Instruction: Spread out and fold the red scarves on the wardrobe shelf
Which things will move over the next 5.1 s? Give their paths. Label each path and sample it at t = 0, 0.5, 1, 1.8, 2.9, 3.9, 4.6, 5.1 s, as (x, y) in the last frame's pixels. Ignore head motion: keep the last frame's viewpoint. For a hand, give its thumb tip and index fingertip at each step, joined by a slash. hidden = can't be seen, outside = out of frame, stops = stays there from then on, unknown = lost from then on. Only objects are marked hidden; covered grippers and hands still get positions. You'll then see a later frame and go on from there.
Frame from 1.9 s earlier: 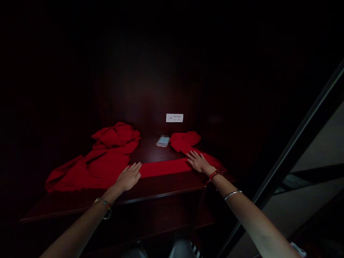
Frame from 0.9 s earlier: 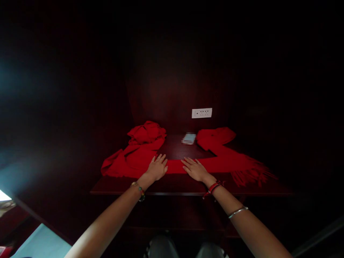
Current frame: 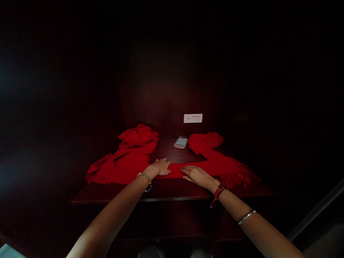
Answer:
long red fringed scarf: (169, 171) (171, 169) (170, 166) (174, 166) (169, 169) (173, 170) (166, 170) (163, 168)
left hand: (170, 171)/(171, 164) (176, 163)/(178, 163) (178, 157)/(180, 155) (183, 157)/(186, 154) (227, 148)/(230, 146) (187, 166)/(189, 162) (153, 166)/(160, 163) (134, 154)/(139, 153)
right hand: (183, 176)/(180, 171) (188, 174)/(185, 171) (186, 169)/(182, 162) (194, 172)/(188, 165) (244, 161)/(237, 153) (204, 166)/(198, 161) (196, 175)/(193, 167) (197, 174)/(192, 169)

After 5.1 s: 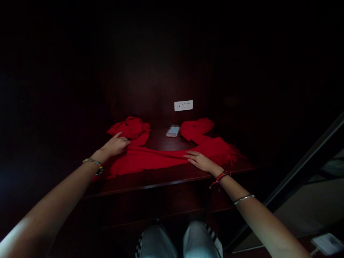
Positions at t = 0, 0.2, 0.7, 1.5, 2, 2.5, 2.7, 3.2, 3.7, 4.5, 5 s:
long red fringed scarf: (156, 158) (157, 158) (155, 161) (154, 160) (163, 159) (164, 159) (165, 159) (167, 159) stops
left hand: (125, 148)/(130, 146) (123, 152)/(130, 150) (127, 158)/(131, 146) (103, 156)/(109, 151) (156, 165)/(164, 160) (160, 160)/(165, 157) (160, 166)/(166, 162) (163, 160)/(167, 156) (166, 162)/(168, 155) stops
right hand: (189, 160)/(184, 156) (189, 161)/(183, 156) (189, 161)/(184, 157) (190, 160)/(185, 157) (190, 160)/(185, 156) (190, 158)/(185, 155) (190, 162)/(184, 160) (183, 163)/(179, 155) (179, 161)/(179, 152) (170, 161)/(169, 154) (202, 150)/(201, 144)

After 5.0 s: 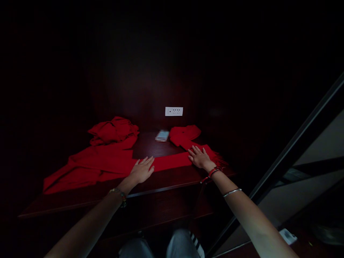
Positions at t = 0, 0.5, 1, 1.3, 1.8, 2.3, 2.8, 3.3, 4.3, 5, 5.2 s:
long red fringed scarf: (156, 163) (156, 164) (157, 164) (157, 163) (155, 165) (153, 164) (150, 164) (144, 165) (138, 157) (145, 157) (146, 156)
left hand: (153, 167)/(155, 159) (153, 167)/(154, 159) (154, 167)/(155, 160) (156, 166)/(156, 157) (153, 161)/(156, 158) (140, 171)/(149, 169) (145, 163)/(152, 157) (149, 159)/(149, 160) (199, 129)/(201, 126) (201, 142)/(198, 136) (192, 157)/(193, 147)
right hand: (189, 156)/(189, 150) (165, 166)/(163, 158) (167, 170)/(162, 165) (168, 170)/(164, 168) (166, 171)/(163, 170) (161, 172)/(161, 171) (162, 168)/(160, 168) (157, 170)/(156, 171) (212, 140)/(210, 139) (217, 150)/(214, 149) (215, 149)/(212, 148)

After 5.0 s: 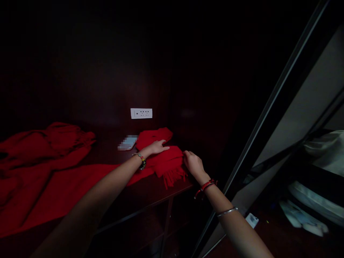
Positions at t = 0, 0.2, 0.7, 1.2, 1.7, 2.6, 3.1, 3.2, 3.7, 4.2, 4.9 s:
long red fringed scarf: (91, 179) (91, 179) (84, 181) (77, 182) (72, 182) (93, 190) (91, 191) (88, 190) (80, 192) (80, 194) (82, 195)
left hand: (169, 149)/(167, 142) (157, 170)/(159, 156) (135, 172)/(145, 167) (128, 173)/(133, 172) (107, 178)/(116, 179) (148, 171)/(149, 162) (139, 184)/(140, 170) (129, 188)/(132, 178) (115, 191)/(122, 187) (107, 197)/(117, 187) (44, 183)/(54, 179)
right hand: (186, 157)/(183, 155) (183, 156)/(181, 155) (183, 156)/(178, 151) (184, 158)/(180, 156) (186, 160)/(181, 157) (158, 164)/(157, 154) (155, 169)/(152, 160) (150, 177)/(145, 172) (151, 179)/(149, 177) (143, 186)/(138, 182) (131, 188)/(124, 186)

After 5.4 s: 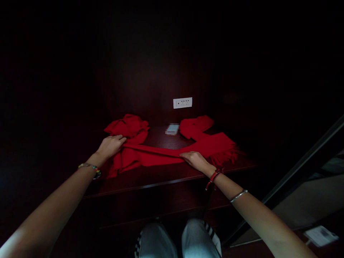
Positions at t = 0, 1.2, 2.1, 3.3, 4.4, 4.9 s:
long red fringed scarf: (153, 155) (159, 158) (161, 158) (161, 159) (165, 159) (159, 160)
left hand: (123, 145)/(126, 143) (152, 163)/(156, 158) (171, 165)/(174, 155) (170, 165)/(174, 157) (162, 161)/(163, 154) (147, 163)/(147, 156)
right hand: (184, 158)/(179, 156) (186, 160)/(180, 159) (186, 158)/(185, 160) (187, 158)/(181, 153) (171, 158)/(172, 150) (172, 160)/(172, 153)

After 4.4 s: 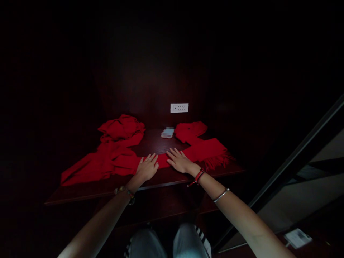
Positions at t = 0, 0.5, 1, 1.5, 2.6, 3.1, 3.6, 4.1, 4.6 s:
long red fringed scarf: (160, 161) (155, 162) (151, 163) (147, 163) (145, 160) (149, 161) (156, 161) (156, 161) (159, 161)
left hand: (157, 164)/(158, 156) (142, 165)/(142, 158) (137, 170)/(140, 164) (120, 165)/(126, 160) (104, 155)/(106, 155) (101, 168)/(114, 155) (146, 166)/(150, 162) (142, 172)/(149, 168) (155, 160)/(155, 154)
right hand: (167, 161)/(167, 152) (167, 163)/(167, 156) (162, 167)/(163, 157) (165, 166)/(166, 157) (169, 166)/(167, 158) (170, 164)/(166, 158) (171, 163)/(166, 159) (171, 165)/(166, 162) (163, 158)/(162, 151)

